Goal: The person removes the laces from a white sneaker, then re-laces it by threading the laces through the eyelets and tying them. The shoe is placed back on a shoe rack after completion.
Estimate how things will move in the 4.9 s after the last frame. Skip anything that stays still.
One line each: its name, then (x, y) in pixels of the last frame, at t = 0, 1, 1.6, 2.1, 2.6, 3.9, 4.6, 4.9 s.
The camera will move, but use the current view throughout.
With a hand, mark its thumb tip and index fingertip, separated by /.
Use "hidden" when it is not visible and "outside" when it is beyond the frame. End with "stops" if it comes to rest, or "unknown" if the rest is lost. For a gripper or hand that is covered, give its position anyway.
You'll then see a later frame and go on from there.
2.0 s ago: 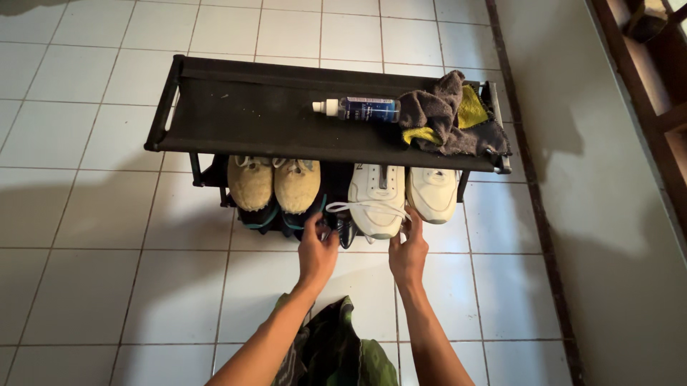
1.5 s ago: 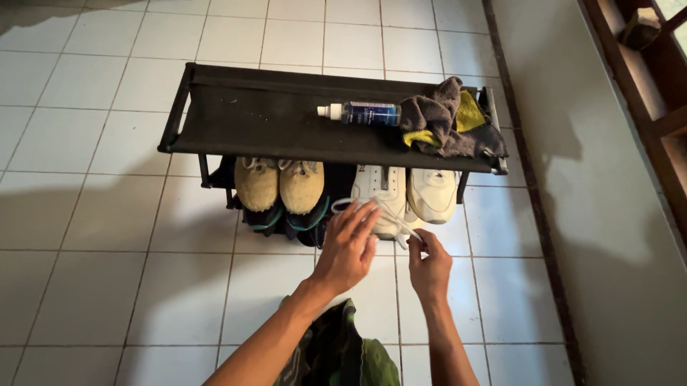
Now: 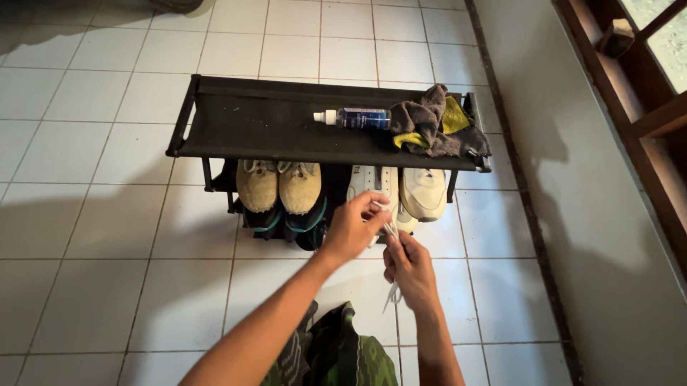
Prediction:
white sneaker: (374, 186) (380, 201) (369, 208) (363, 285) (362, 274) (370, 209) (377, 196) (373, 195)
white shoelace: (390, 225) (398, 199) (403, 216) (390, 244) (375, 248) hidden hidden hidden
left hand: (388, 215)/(385, 203) (387, 178)/(353, 155) (365, 223)/(357, 216) (352, 319)/(346, 307) (357, 311)/(353, 300) (365, 226)/(362, 220) (372, 191)/(368, 194) (372, 190)/(364, 199)
right hand: (389, 239)/(380, 238) (408, 210)/(407, 201) (416, 231)/(415, 219) (398, 258)/(402, 245) (376, 258)/(384, 245) (389, 238)/(392, 223) (386, 218)/(400, 201) (386, 217)/(391, 206)

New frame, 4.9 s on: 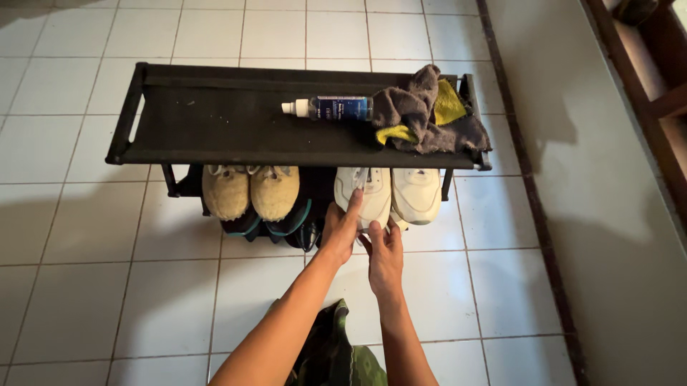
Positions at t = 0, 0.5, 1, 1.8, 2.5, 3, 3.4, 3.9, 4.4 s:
white sneaker: (364, 192) (361, 208) stops
white sneaker: (415, 194) (415, 194) (415, 194) (415, 194) (416, 192) (418, 200) (408, 287) outside outside
white shoelace: (419, 174) (419, 174) (419, 174) (419, 174) (418, 172) (419, 182) (413, 276) outside outside
left hand: (358, 192)/(353, 199) (342, 211)/(357, 216) (410, 243)/(391, 224) (420, 226)/(389, 200) (419, 226)/(389, 201) (415, 254)/(391, 221) (380, 349)/(356, 310) outside outside
right hand: (375, 223)/(381, 207) (432, 218)/(416, 213) (441, 200)/(418, 198) (431, 203)/(436, 190) (422, 202)/(430, 186) (428, 223)/(433, 205) (427, 332)/(434, 303) outside outside

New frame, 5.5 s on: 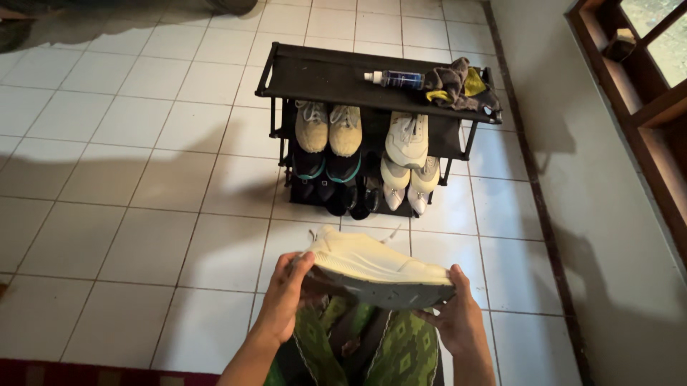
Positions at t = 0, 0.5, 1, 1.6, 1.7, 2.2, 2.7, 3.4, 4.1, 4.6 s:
white sneaker: (378, 273) (376, 264) (376, 258) (388, 267) (385, 267) (368, 294) (359, 276) (360, 290) (382, 305) (377, 297)
white shoelace: hidden (378, 237) (389, 234) (415, 268) (414, 268) (395, 280) (370, 248) (357, 274) (397, 315) (395, 308)
left hand: (309, 254)/(310, 255) (312, 273)/(312, 257) (353, 310)/(337, 272) (366, 353)/(373, 317) (364, 357)/(362, 310) (323, 240)/(320, 224) (298, 258)/(313, 232) (289, 282)/(314, 267) (347, 305)/(365, 306) (358, 281)/(378, 289)
right hand: (456, 267)/(434, 272) (469, 260)/(448, 254) (420, 262)/(400, 259) (420, 261)/(392, 252) (415, 262)/(385, 252) (396, 269)/(378, 267) (464, 270)/(410, 258) (435, 277)/(431, 249) (413, 245)/(403, 225) (414, 258)/(395, 246)

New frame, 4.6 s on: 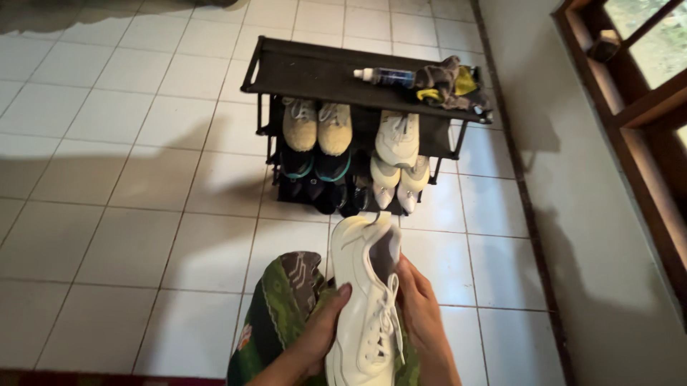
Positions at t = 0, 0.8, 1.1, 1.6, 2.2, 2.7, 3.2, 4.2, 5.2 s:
white sneaker: (365, 303) (360, 304) (355, 304) (354, 300) (354, 297) (357, 307) (352, 310) (371, 303) (372, 300)
white shoelace: (383, 314) (373, 296) (364, 298) (359, 298) (368, 295) (363, 298) (356, 299) (377, 305) (375, 295)
left hand: (346, 287)/(366, 295) (336, 276)/(367, 283) (328, 277)/(358, 282) (324, 269)/(366, 277) (326, 259)/(376, 269) (333, 268)/(364, 278) (328, 268)/(381, 283) (354, 271)/(346, 272) (295, 247)/(277, 236)
right hand: (402, 264)/(383, 251) (380, 307)/(377, 312) (377, 307)/(373, 313) (375, 338)/(374, 339) (424, 372)/(417, 376) (387, 304)/(379, 282) (450, 261)/(441, 264) (391, 303)/(384, 273) (387, 299)/(392, 273)

